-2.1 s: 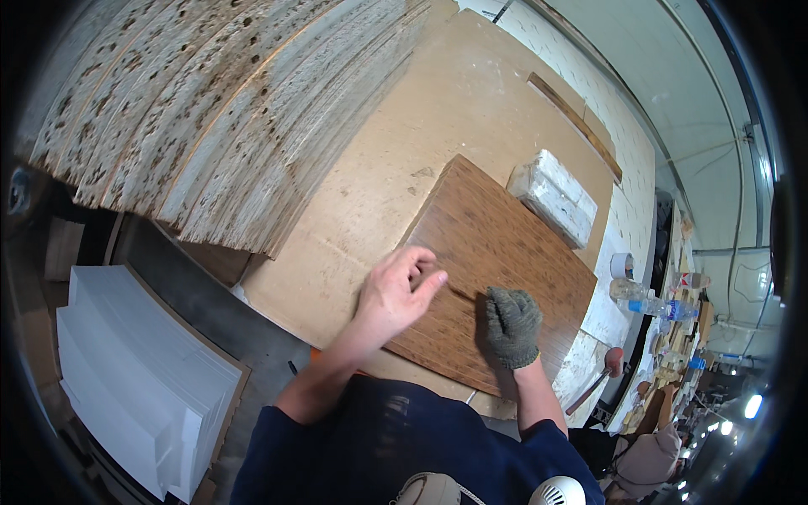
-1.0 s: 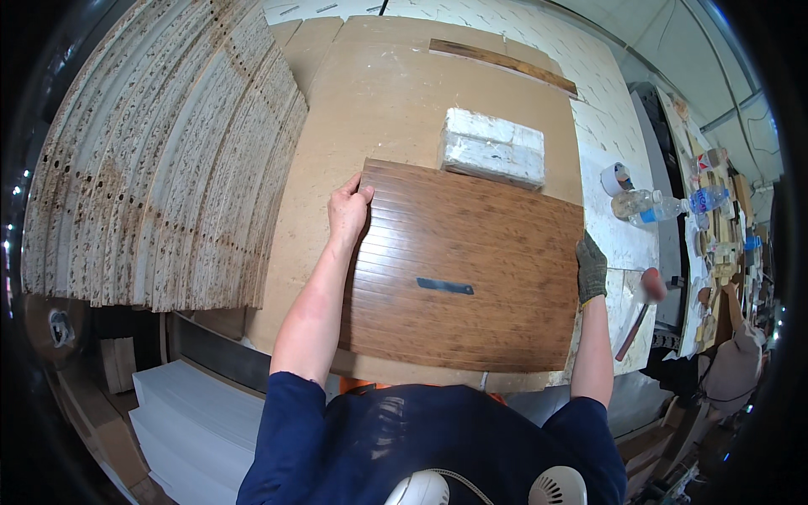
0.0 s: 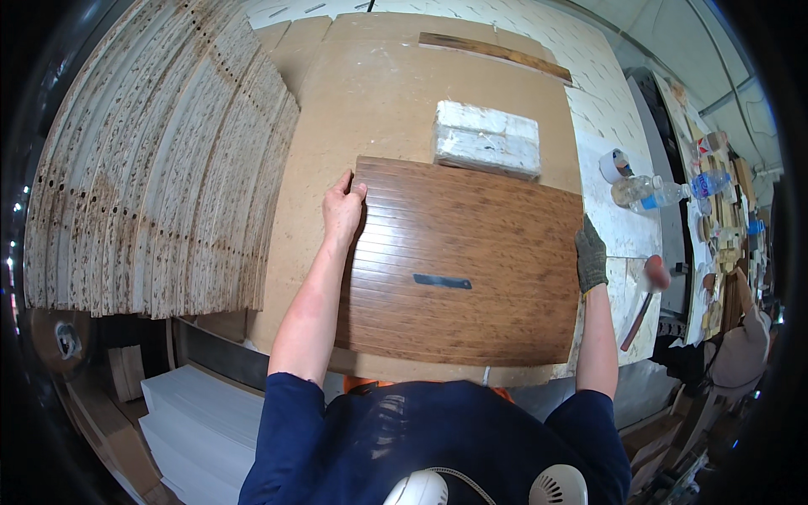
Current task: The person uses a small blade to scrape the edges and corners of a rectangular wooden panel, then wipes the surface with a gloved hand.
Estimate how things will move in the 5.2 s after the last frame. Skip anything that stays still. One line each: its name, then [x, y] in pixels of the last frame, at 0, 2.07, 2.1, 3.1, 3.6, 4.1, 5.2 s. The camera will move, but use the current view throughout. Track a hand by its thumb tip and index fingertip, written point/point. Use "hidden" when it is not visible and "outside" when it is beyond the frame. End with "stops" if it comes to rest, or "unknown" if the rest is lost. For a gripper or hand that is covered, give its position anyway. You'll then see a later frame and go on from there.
left hand: [361, 183]/[353, 168] [373, 196]/[363, 181] [373, 196]/[363, 182] [372, 182]/[360, 165] [369, 184]/[358, 166] [363, 183]/[353, 164] [370, 183]/[354, 162]
right hand: [576, 234]/[582, 219] [578, 235]/[580, 230] [578, 235]/[580, 230] [577, 235]/[581, 219] [576, 235]/[580, 219] [566, 232]/[575, 213] [575, 238]/[581, 203]

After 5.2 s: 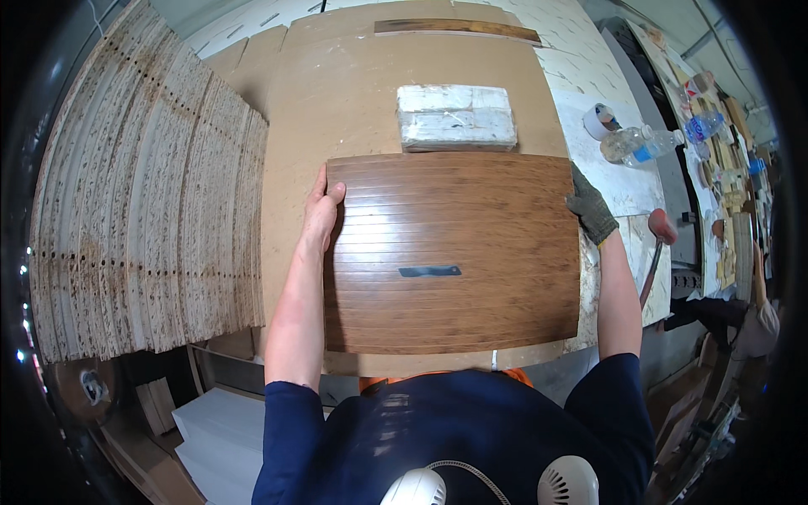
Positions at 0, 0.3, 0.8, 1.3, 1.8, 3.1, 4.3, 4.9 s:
small dark metal blade: [429, 271] [429, 271] [429, 271] [429, 271] [429, 271] [397, 319] [354, 139] [325, 181]
left hand: [342, 186]/[324, 167] [343, 186]/[324, 168] [342, 184]/[317, 175] [343, 186]/[329, 168] [405, 234]/[392, 210] [392, 327]/[376, 304] [394, 346]/[385, 345] [394, 348]/[384, 346]
right hand: [566, 202]/[567, 164] [567, 201]/[565, 162] [567, 201]/[567, 163] [568, 203]/[566, 163] [567, 196]/[568, 164] [418, 332]/[394, 325] [357, 151]/[350, 138] [346, 207]/[322, 193]

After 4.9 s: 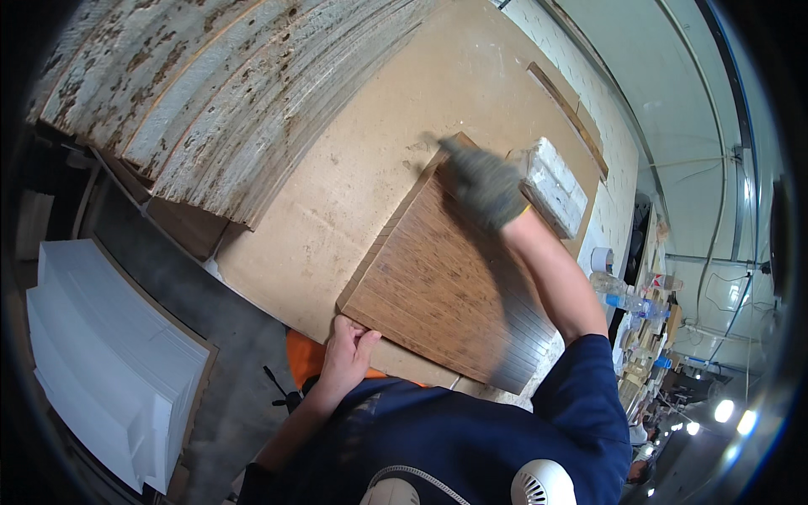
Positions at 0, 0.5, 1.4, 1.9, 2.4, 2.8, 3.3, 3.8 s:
small dark metal blade: [438, 141] [469, 129] [387, 239] [363, 298] [414, 226] [451, 175] [486, 125] [476, 128]
left hand: [377, 332]/[360, 324] [378, 331]/[361, 323] [376, 332]/[359, 324] [380, 335]/[363, 326] [384, 333]/[367, 326] [386, 332]/[369, 325] [405, 341]/[374, 328] [403, 341]/[373, 328]
right hand: [454, 184]/[443, 153] [478, 145]/[475, 132] [436, 223]/[412, 211] [408, 268]/[392, 255] [402, 279]/[394, 255] [406, 283]/[386, 262] [498, 135]/[489, 123] [481, 149]/[477, 139]

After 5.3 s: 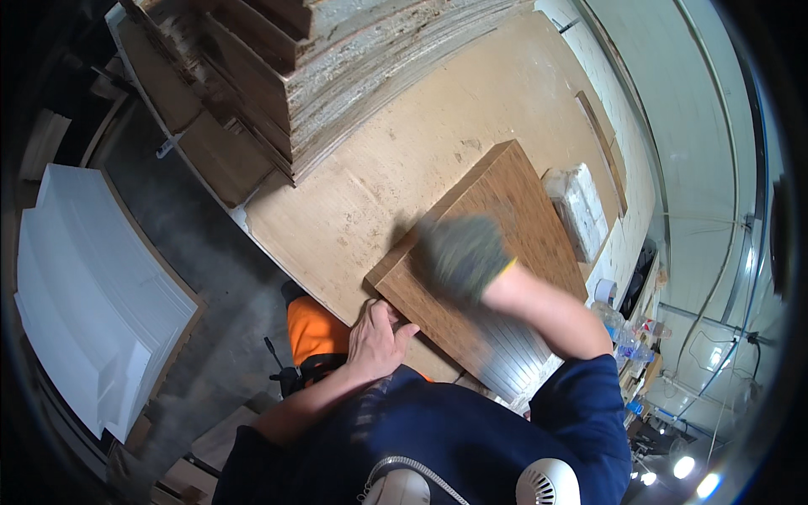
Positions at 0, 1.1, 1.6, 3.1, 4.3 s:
small dark metal blade: hidden [491, 146] [512, 132] [449, 191] [502, 138]
left hand: [414, 329]/[388, 309] [406, 327]/[385, 307] [401, 326]/[381, 307] [392, 329]/[374, 302] [394, 331]/[375, 306]
right hand: [413, 276]/[412, 259] [495, 180]/[495, 162] [522, 148]/[521, 140] [485, 201]/[480, 187] [508, 168]/[505, 155]

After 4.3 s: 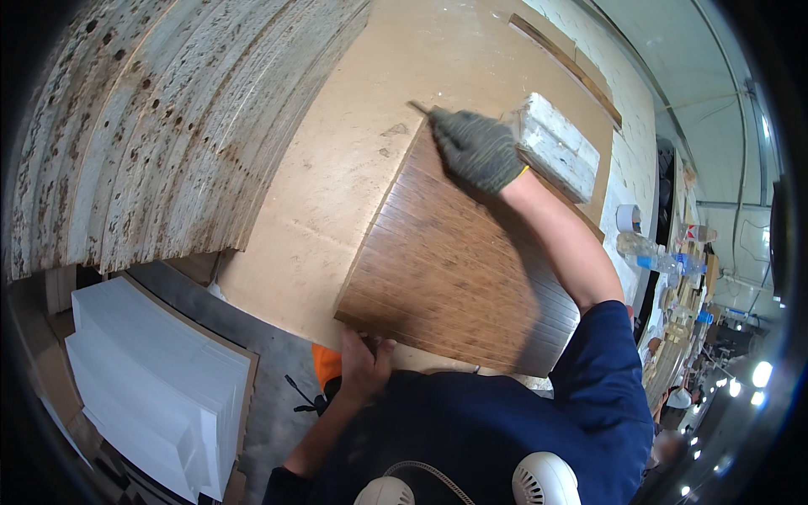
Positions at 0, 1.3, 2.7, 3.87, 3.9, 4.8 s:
small dark metal blade: [422, 110] [356, 276] [345, 312] [358, 310] [351, 302] [426, 96]
right hand: [441, 139]/[434, 126] [407, 213]/[395, 200] [406, 238]/[387, 220] [408, 250]/[397, 238] [404, 255]/[397, 245] [450, 115]/[444, 104]

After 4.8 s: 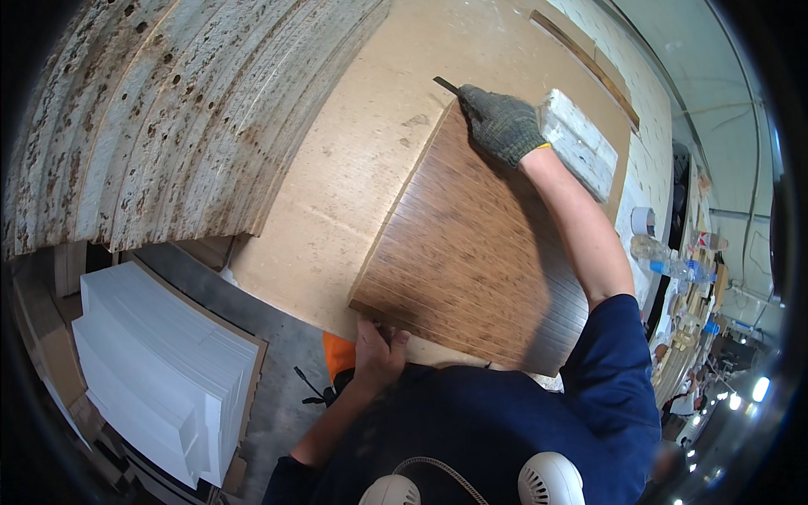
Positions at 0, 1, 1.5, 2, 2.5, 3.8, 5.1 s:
small dark metal blade: [449, 87] hidden hidden [496, 246] stops
left hand: [406, 332]/[377, 310] [411, 332]/[394, 311] [417, 327]/[397, 314] [420, 326]/[395, 316] [422, 331]/[400, 312] [425, 205]/[414, 156] [444, 154]/[438, 125]
right hand: [473, 108]/[467, 96] [389, 289]/[374, 264] [396, 321]/[386, 306] [483, 162]/[481, 128] [352, 306]/[336, 277] [447, 344]/[460, 302] [444, 357]/[457, 309]

